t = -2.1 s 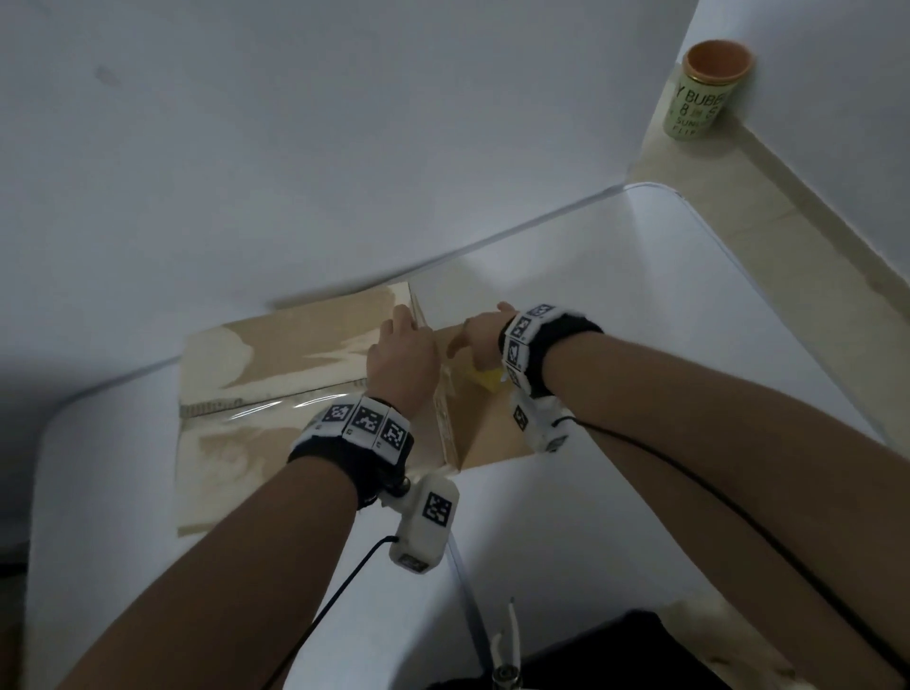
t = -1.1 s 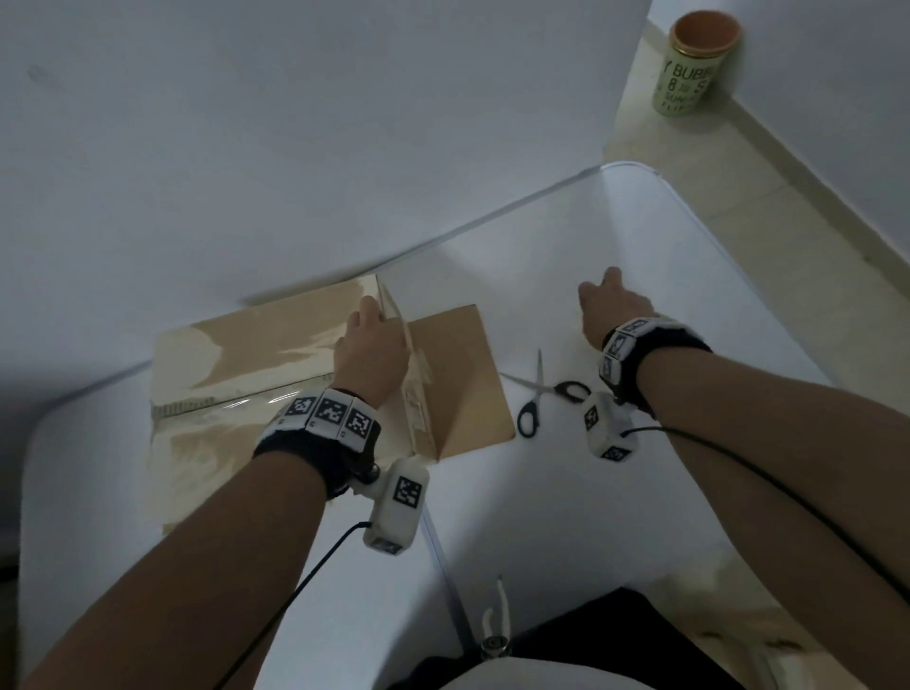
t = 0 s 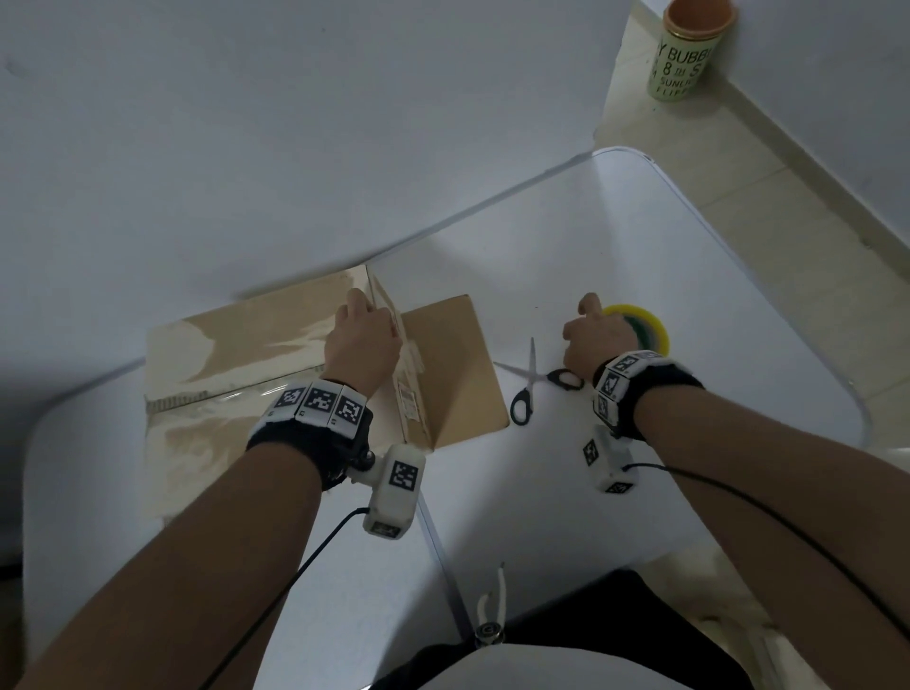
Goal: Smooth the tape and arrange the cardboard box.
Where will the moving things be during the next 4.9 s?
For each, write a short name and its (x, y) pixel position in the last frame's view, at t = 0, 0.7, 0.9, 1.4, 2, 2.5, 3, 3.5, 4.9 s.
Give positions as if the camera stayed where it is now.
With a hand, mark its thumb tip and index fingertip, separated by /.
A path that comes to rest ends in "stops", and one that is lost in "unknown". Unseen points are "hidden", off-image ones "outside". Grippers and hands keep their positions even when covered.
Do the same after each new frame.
brown cardboard box: (279, 387) (279, 387) (279, 387) (279, 387) (279, 387) (279, 387) (279, 387) (274, 391) (339, 419)
black-handled scissors: (533, 378) (533, 378) (533, 378) (533, 378) (533, 378) (533, 378) (526, 369) (534, 302) (539, 303)
left hand: (392, 330)/(384, 333) (394, 333)/(385, 329) (393, 328)/(391, 309) (389, 337)/(386, 316) (389, 339)/(389, 322) (383, 337)/(387, 322) (399, 335)/(389, 312) (386, 353)/(363, 296) (376, 529)/(435, 476)
right hand: (579, 352)/(576, 346) (412, 350)/(415, 353) (415, 349)/(412, 355) (407, 353)/(406, 361) (421, 407)/(427, 406) (421, 369)/(404, 361) (509, 387)/(517, 387) (517, 329)/(520, 316) (505, 399)/(490, 415)

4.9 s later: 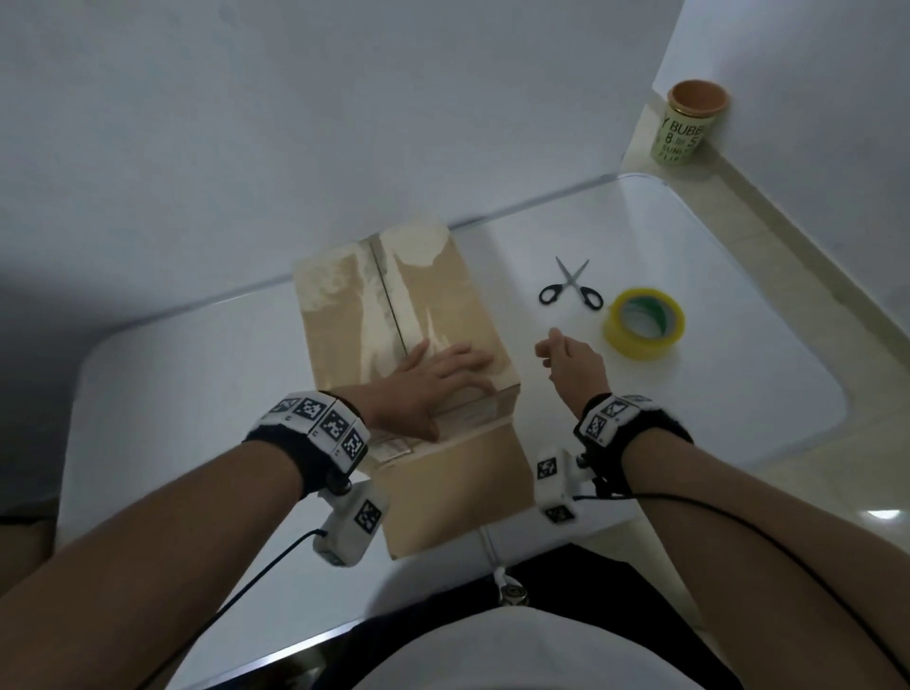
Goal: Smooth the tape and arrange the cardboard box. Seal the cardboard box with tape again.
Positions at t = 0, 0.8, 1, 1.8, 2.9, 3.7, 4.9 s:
yellow tape roll: (644, 322) (644, 320) (644, 306) (442, 277) (451, 322) (421, 361) (458, 427)
left hand: (436, 430)/(493, 386) (529, 263)/(535, 253) (532, 264)/(539, 253) (358, 243)/(390, 265) (329, 306)/(331, 328) (295, 352)/(302, 358) (306, 468)/(302, 471)
right hand: (554, 332)/(535, 353) (640, 344)/(632, 348) (633, 319)/(637, 317) (427, 211)/(468, 253) (391, 317)/(444, 306) (382, 386)/(413, 365) (418, 441)/(426, 409)

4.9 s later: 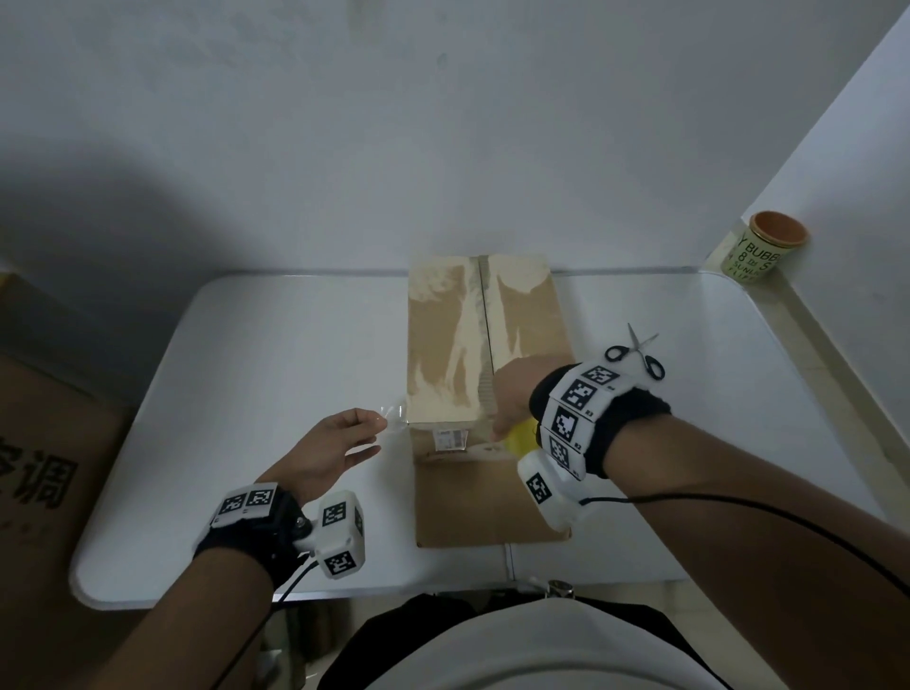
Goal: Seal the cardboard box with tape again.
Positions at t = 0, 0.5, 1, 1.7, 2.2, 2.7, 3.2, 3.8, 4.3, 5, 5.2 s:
yellow tape roll: (526, 432) (500, 436) (491, 438) (507, 437) (503, 436) (501, 435) (502, 433) (505, 429) stops
left hand: (388, 425)/(381, 428) (384, 423)/(378, 425) (366, 407)/(376, 407) (449, 427)/(451, 399) (443, 428)/(448, 398) (386, 418)/(396, 428) (388, 418)/(393, 428) (395, 413)/(395, 423) (422, 371)/(403, 402) (419, 435)/(412, 415) (423, 435)/(416, 412)
right hand: (496, 429)/(504, 407) (475, 414)/(484, 403) (465, 416)/(476, 405) (464, 450)/(496, 439) (464, 440)/(488, 424) (467, 434)/(488, 422) (463, 441)/(485, 424) (460, 435)/(478, 412) stops

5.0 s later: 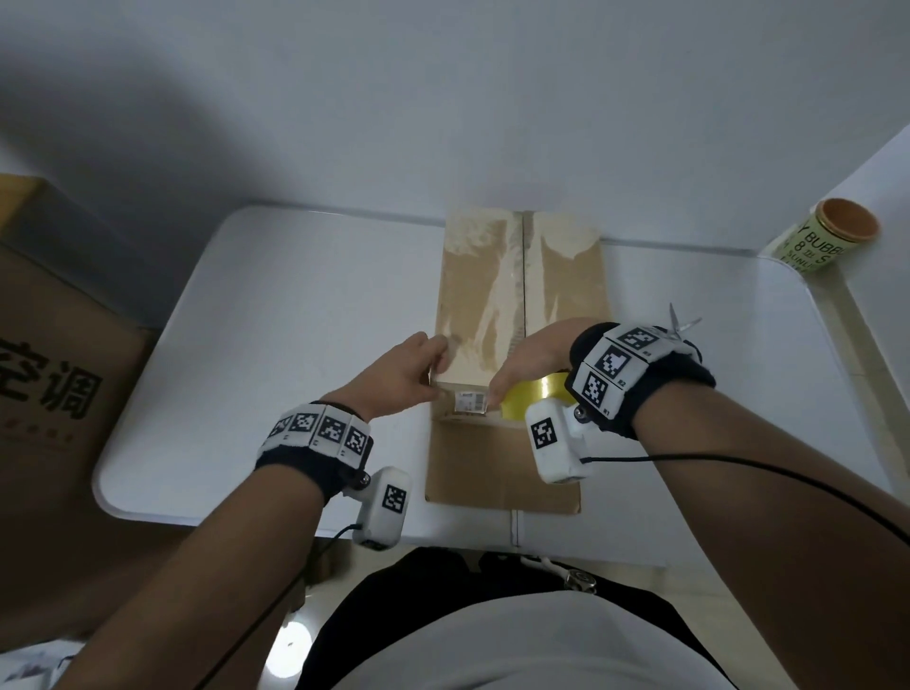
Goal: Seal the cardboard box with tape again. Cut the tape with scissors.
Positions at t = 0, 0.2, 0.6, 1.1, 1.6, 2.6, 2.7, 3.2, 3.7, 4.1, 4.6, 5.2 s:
yellow tape roll: (536, 396) (537, 396) (540, 397) (561, 410) (671, 420) (674, 411) (672, 410) (671, 394) (647, 396) (657, 400) (668, 398) (671, 410)
left hand: (440, 394)/(435, 372) (444, 394)/(439, 371) (487, 390)/(478, 367) (491, 406)/(478, 376) (490, 404)/(481, 375) (489, 400)/(480, 371) (488, 399)/(480, 369) (490, 397)/(479, 373) (531, 397)/(524, 380) (619, 401)/(602, 374) (634, 410)/(622, 385) (649, 402)/(646, 394)
right hand: (491, 397)/(511, 374) (492, 399)/(510, 374) (481, 398)/(510, 373) (530, 419)/(561, 399) (625, 415)/(680, 420) (659, 409)/(688, 405) (658, 407)/(683, 397) (654, 394)/(679, 396) (634, 395)/(661, 398) (635, 400)/(664, 401) (659, 400)/(661, 388) (711, 353)/(700, 362)

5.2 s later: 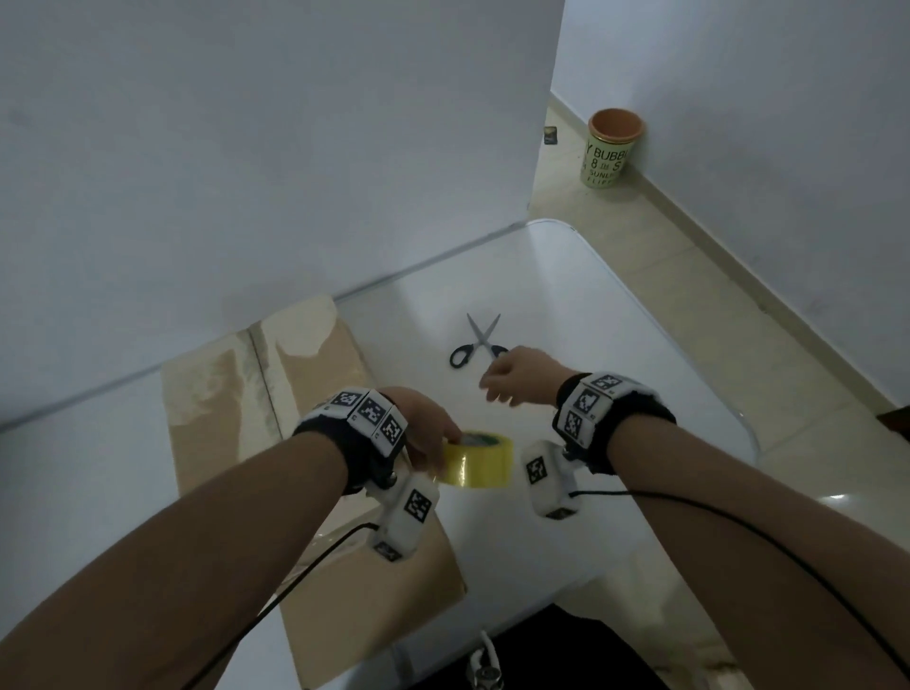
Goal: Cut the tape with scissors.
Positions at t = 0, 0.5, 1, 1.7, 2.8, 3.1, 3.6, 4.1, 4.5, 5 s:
yellow tape roll: (476, 460) (481, 434) (483, 430) (484, 429) (491, 448) (496, 453) (499, 463) (500, 453) stops
black-handled scissors: (482, 341) (482, 341) (494, 360) (501, 353) (547, 410) (547, 438) (495, 488) (469, 514) (463, 494) (467, 494)
left hand: (446, 472)/(453, 450) (475, 457)/(450, 447) (470, 460)/(449, 453) (471, 458)/(452, 449) (465, 466)/(459, 450) (467, 464)/(460, 455) (473, 457)/(465, 447) (479, 447)/(467, 442) (478, 451)/(470, 442) (479, 461)/(472, 443)
right hand: (486, 382)/(486, 391) (513, 370)/(495, 356) (504, 371)/(518, 366) (500, 367)/(518, 356) (552, 425)/(567, 419) (544, 464)/(545, 452) (480, 492)/(477, 494) (466, 542)/(459, 534) (459, 521)/(452, 507) (457, 523)/(454, 516)

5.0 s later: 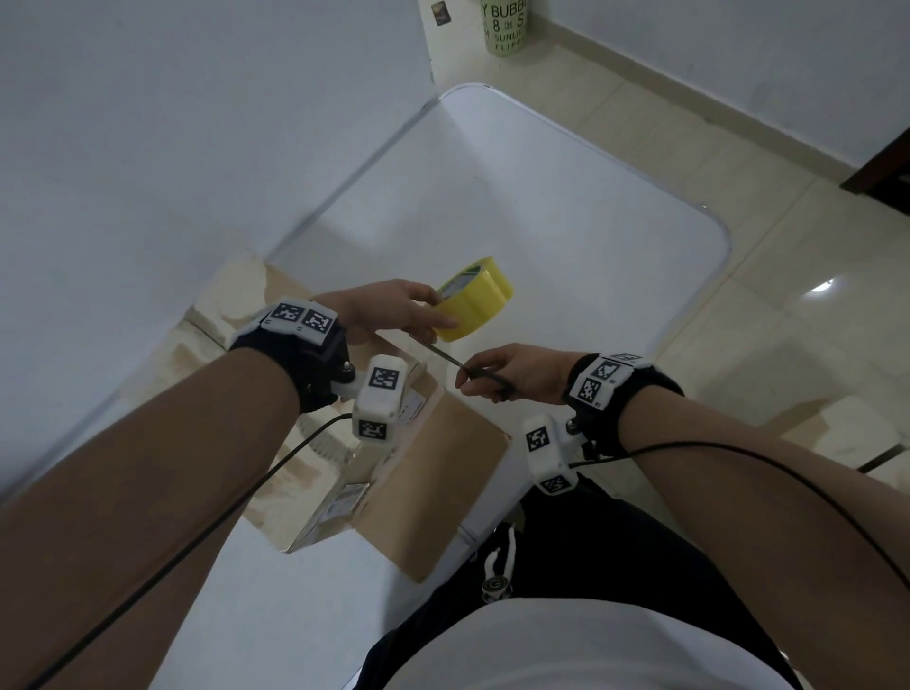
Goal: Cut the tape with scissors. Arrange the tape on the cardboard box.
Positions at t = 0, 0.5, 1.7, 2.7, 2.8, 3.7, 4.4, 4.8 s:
yellow tape roll: (471, 297) (443, 253) (421, 225) (553, 217) (553, 218) (545, 241) stops
black-handled scissors: (465, 368) (495, 347) (483, 283) stops
left hand: (461, 326)/(451, 319) (440, 281)/(432, 286) (385, 248)/(388, 246) (461, 245)/(463, 225) (438, 234)/(446, 217) (402, 403)/(385, 386) (403, 405)/(384, 392) (404, 408)/(375, 400)
right hand: (462, 391)/(458, 388) (490, 364)/(502, 361) (424, 256)/(427, 241) (535, 258)/(540, 243) (532, 270)/(539, 243) (415, 341)/(426, 353) (421, 338)/(412, 343) (372, 334)/(364, 334)

